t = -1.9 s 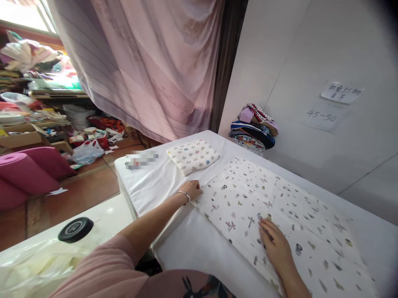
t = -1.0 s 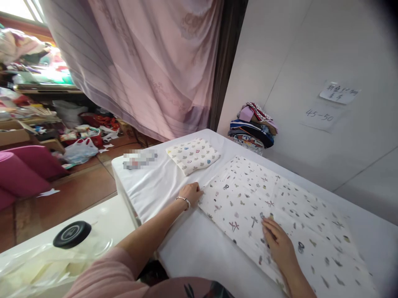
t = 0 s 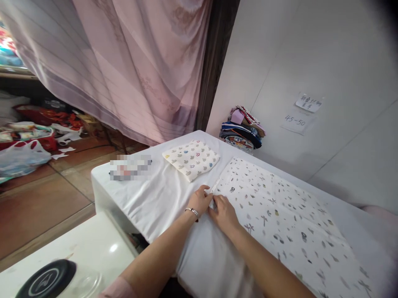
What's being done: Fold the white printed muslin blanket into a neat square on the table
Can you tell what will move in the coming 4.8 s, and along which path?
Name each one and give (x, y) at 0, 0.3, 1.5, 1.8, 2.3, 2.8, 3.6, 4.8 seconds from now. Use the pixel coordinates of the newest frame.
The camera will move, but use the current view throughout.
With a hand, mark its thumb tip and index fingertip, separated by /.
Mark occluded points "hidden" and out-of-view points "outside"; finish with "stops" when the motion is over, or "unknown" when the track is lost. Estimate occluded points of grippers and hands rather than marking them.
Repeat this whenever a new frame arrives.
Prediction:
left hand: (210, 194)/(210, 190) (208, 193)/(208, 192) (213, 200)/(211, 195) (211, 203)/(211, 195) (214, 198)/(213, 190) (215, 200)/(216, 189) (211, 201)/(215, 189) (206, 202)/(206, 192)
right hand: (210, 206)/(210, 200) (218, 199)/(214, 197) (222, 198)/(219, 195) (225, 198)/(222, 194) (223, 198)/(219, 194) (220, 202)/(217, 198) (225, 199)/(221, 200) (236, 217)/(231, 224)

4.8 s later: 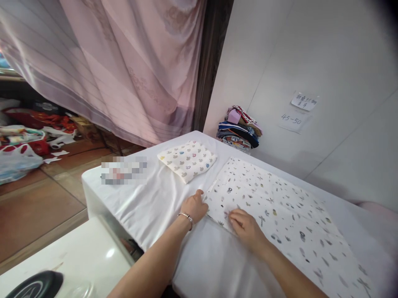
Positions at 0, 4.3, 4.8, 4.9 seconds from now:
white printed muslin blanket: (271, 204) (270, 203) (271, 204) (283, 212)
right hand: (233, 219)/(228, 226) outside outside outside

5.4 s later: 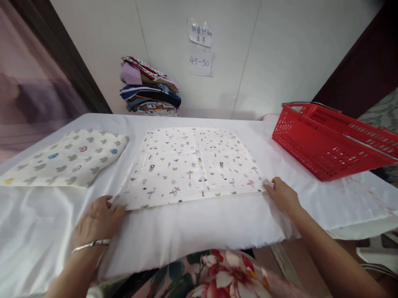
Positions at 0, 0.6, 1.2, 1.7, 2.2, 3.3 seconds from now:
left hand: (120, 203)/(110, 198) (193, 201)/(195, 198) (193, 195)/(194, 195) (191, 196)/(192, 199) (191, 199)/(193, 199) (188, 201)/(193, 201)
right hand: (267, 185)/(271, 185) (231, 195)/(226, 193) (231, 189)/(227, 189) (231, 189)/(226, 192) (233, 195)/(226, 194) (233, 195)/(224, 194)

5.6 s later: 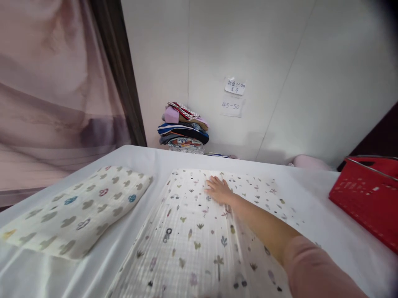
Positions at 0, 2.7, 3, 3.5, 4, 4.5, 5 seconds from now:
white printed muslin blanket: (225, 219) (221, 223) (223, 223) (224, 227) (228, 232) (236, 235) (238, 240)
right hand: (206, 190)/(207, 182) (217, 188)/(218, 181) (277, 210)/(278, 203) (320, 280)/(310, 254) outside/(305, 288) outside outside

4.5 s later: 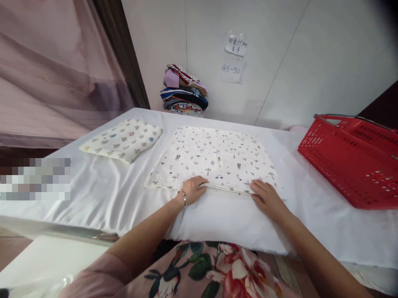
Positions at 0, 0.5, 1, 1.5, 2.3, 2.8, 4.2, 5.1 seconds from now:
left hand: (204, 186)/(209, 184) (204, 188)/(210, 186) (209, 191)/(213, 192) (217, 191)/(215, 194) (217, 192)/(219, 191) (211, 190)/(214, 190) (196, 189)/(197, 191) (182, 194)/(185, 194)
right hand: (254, 195)/(248, 185) (232, 192)/(227, 188) (232, 188)/(227, 187) (232, 189)/(227, 186) (232, 189)/(227, 186) (232, 190)/(227, 187) (215, 190)/(210, 188) (214, 192)/(210, 191)

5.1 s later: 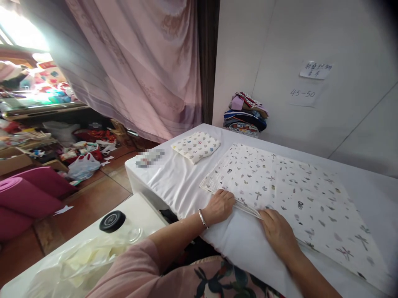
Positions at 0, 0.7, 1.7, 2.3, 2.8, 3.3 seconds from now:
right hand: (264, 219)/(258, 215) (246, 209)/(240, 202) (246, 209)/(239, 202) (247, 209)/(239, 203) (244, 212)/(237, 209) (246, 214)/(236, 207)

